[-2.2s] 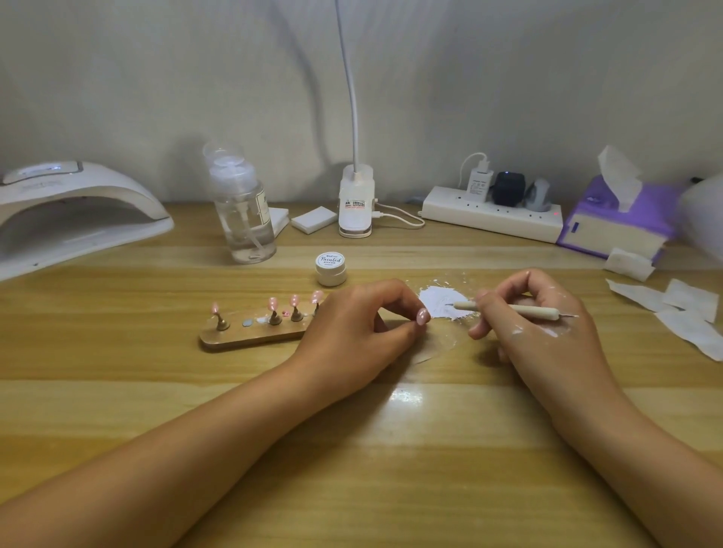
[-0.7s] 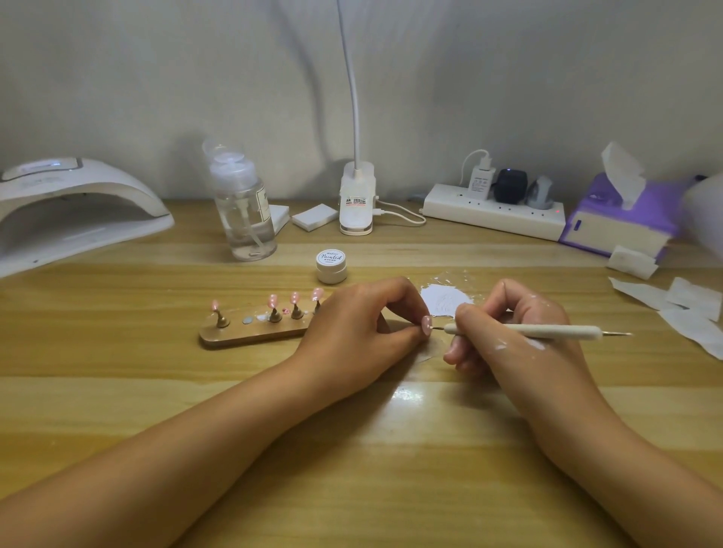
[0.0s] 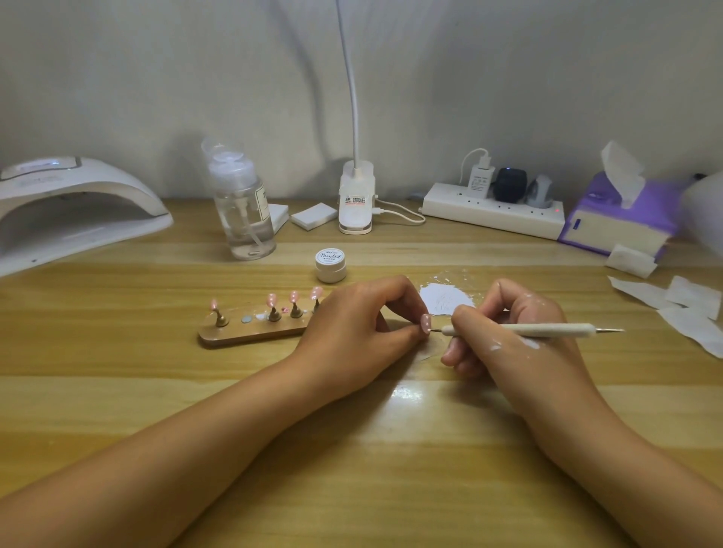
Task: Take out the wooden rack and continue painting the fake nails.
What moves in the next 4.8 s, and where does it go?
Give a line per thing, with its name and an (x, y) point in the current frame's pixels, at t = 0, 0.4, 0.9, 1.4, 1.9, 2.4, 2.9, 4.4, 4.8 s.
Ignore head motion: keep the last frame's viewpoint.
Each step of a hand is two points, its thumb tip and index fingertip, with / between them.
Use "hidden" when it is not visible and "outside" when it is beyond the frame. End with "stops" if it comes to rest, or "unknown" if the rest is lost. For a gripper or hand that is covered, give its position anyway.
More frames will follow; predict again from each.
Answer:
right hand: (452, 322)/(465, 329) (449, 318)/(457, 325) (450, 321)/(461, 327) (453, 309)/(466, 324) (452, 304)/(478, 325) (455, 303)/(477, 322) (457, 298)/(479, 320) (451, 310)/(479, 324) (460, 326)/(477, 329)

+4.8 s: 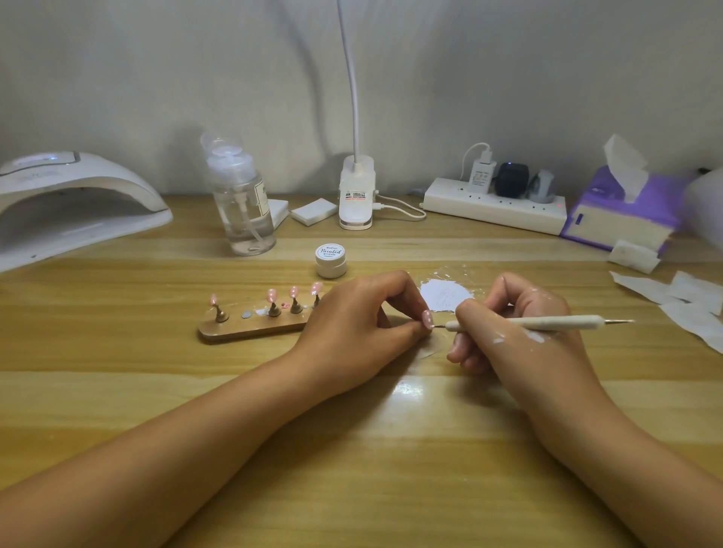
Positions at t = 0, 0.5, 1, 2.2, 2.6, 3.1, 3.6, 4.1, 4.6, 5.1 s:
white dotting tool: (531, 323) (532, 323) (532, 322) (534, 320) (561, 317) (557, 308) (546, 309) (540, 304) (535, 304) (533, 302)
pink fake nail on metal stand: (427, 320) (427, 320) (427, 320) (429, 321) (428, 319) (428, 305) (353, 204) (265, 242) (238, 284) (238, 289)
left hand: (425, 325)/(426, 325) (424, 326)/(426, 324) (425, 325)/(425, 324) (426, 326)/(425, 326) (429, 321)/(426, 321) (427, 308)/(428, 306) (365, 215)/(359, 213) (278, 252)/(272, 249) (253, 292)/(243, 288) (251, 297)/(239, 294)
right hand: (461, 320)/(478, 324) (462, 317)/(477, 324) (463, 316)/(479, 321) (462, 285)/(485, 309) (490, 265)/(510, 298) (493, 266)/(508, 292) (484, 272)/(501, 298) (481, 281)/(503, 298) (482, 284)/(502, 301) (476, 277)/(494, 300)

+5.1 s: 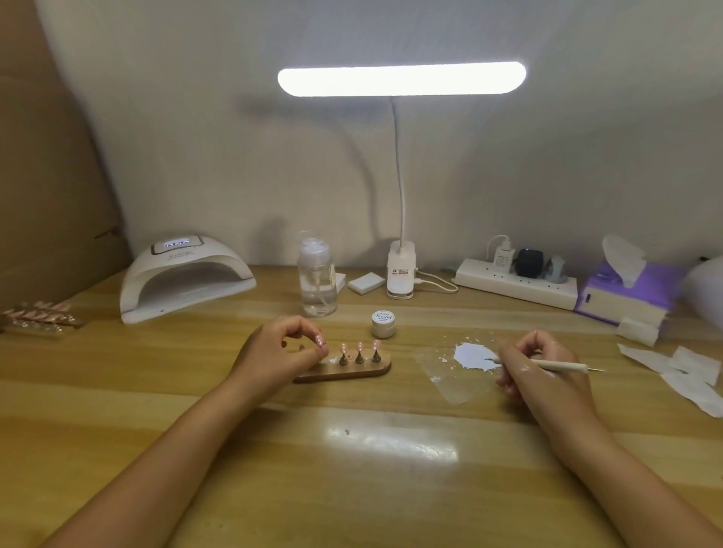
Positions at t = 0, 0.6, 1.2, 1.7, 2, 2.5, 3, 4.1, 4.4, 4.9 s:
white dotting tool: (544, 364) (541, 365) (539, 365) (537, 365) (535, 365) (535, 352) (513, 339) (558, 333) (548, 355) (538, 360)
pink fake nail on metal stand: (303, 355) (303, 355) (303, 355) (303, 357) (303, 349) (435, 345) (465, 365) (474, 380) (473, 376) (470, 374)
left hand: (326, 349)/(320, 346) (327, 359)/(323, 354) (303, 366)/(301, 357) (307, 364)/(304, 360) (308, 357)/(301, 352) (438, 355)/(437, 352) (460, 371)/(469, 370) (471, 388)/(477, 386) (467, 383)/(475, 381) (468, 381)/(474, 379)
right hand: (499, 342)/(514, 361) (495, 345)/(509, 363) (493, 339)/(510, 359) (491, 337)/(507, 358) (492, 336)/(508, 357) (506, 326)/(502, 341) (523, 329)/(510, 316) (540, 307)/(548, 340) (514, 342)/(528, 351) (499, 349)/(515, 363)

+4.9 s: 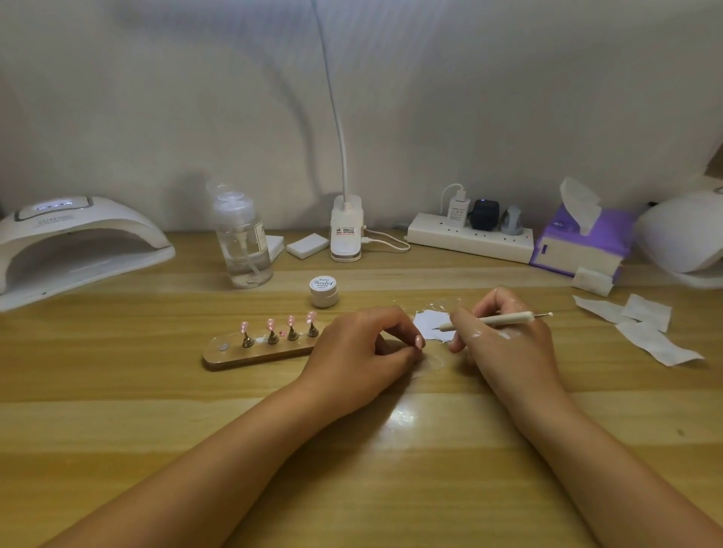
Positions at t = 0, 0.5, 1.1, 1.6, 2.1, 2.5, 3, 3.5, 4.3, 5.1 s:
white dotting tool: (494, 321) (485, 327) (486, 326) (485, 326) (495, 317) (502, 323) (497, 328) (494, 329) (495, 329) (508, 310)
right hand: (451, 311)/(469, 326) (449, 321)/(460, 333) (449, 315)/(461, 329) (448, 318)/(464, 333) (461, 291)/(473, 316) (432, 292)/(446, 307) (433, 318)/(456, 333) (430, 321)/(450, 333) (433, 321)/(453, 333) (478, 293)/(484, 300)

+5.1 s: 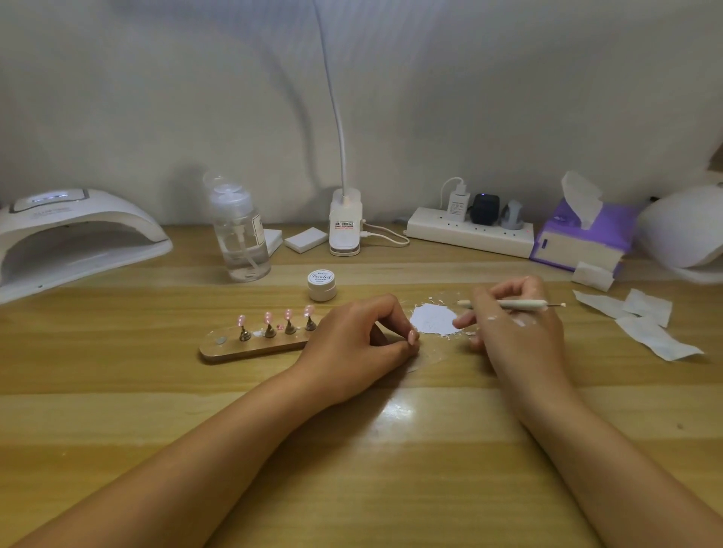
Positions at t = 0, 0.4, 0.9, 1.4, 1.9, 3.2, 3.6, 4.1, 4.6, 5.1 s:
white dotting tool: (507, 304) (493, 318) (479, 321) (495, 319) stops
right hand: (477, 287)/(483, 294) (456, 306)/(469, 322) (445, 300)/(460, 319) (433, 295)/(450, 306) (430, 310)/(449, 320) (433, 313)/(451, 323) (431, 308)/(446, 321) (432, 312)/(455, 325) stops

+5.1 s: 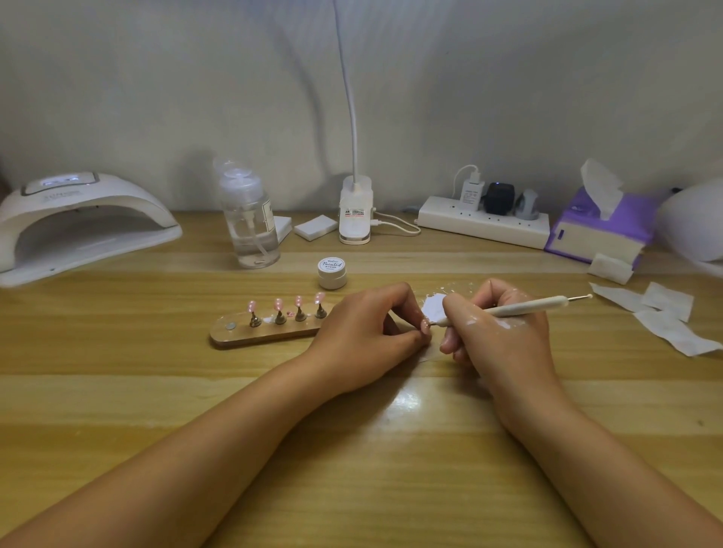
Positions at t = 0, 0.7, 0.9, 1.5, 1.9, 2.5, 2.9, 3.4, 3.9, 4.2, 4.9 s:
white dotting tool: (508, 310) (506, 310) (530, 308) (496, 312) (494, 313) (509, 310) (506, 312) (504, 312) (505, 312) (504, 312) (507, 299)
right hand: (445, 302)/(466, 314) (448, 303)/(467, 314) (467, 274)/(482, 295) (462, 302)/(474, 312) (459, 302)/(474, 312) (442, 296)/(465, 313) (440, 308)/(458, 326) (439, 309)/(451, 329) (442, 305)/(467, 316) (442, 304)/(466, 315) (470, 283)/(479, 285)

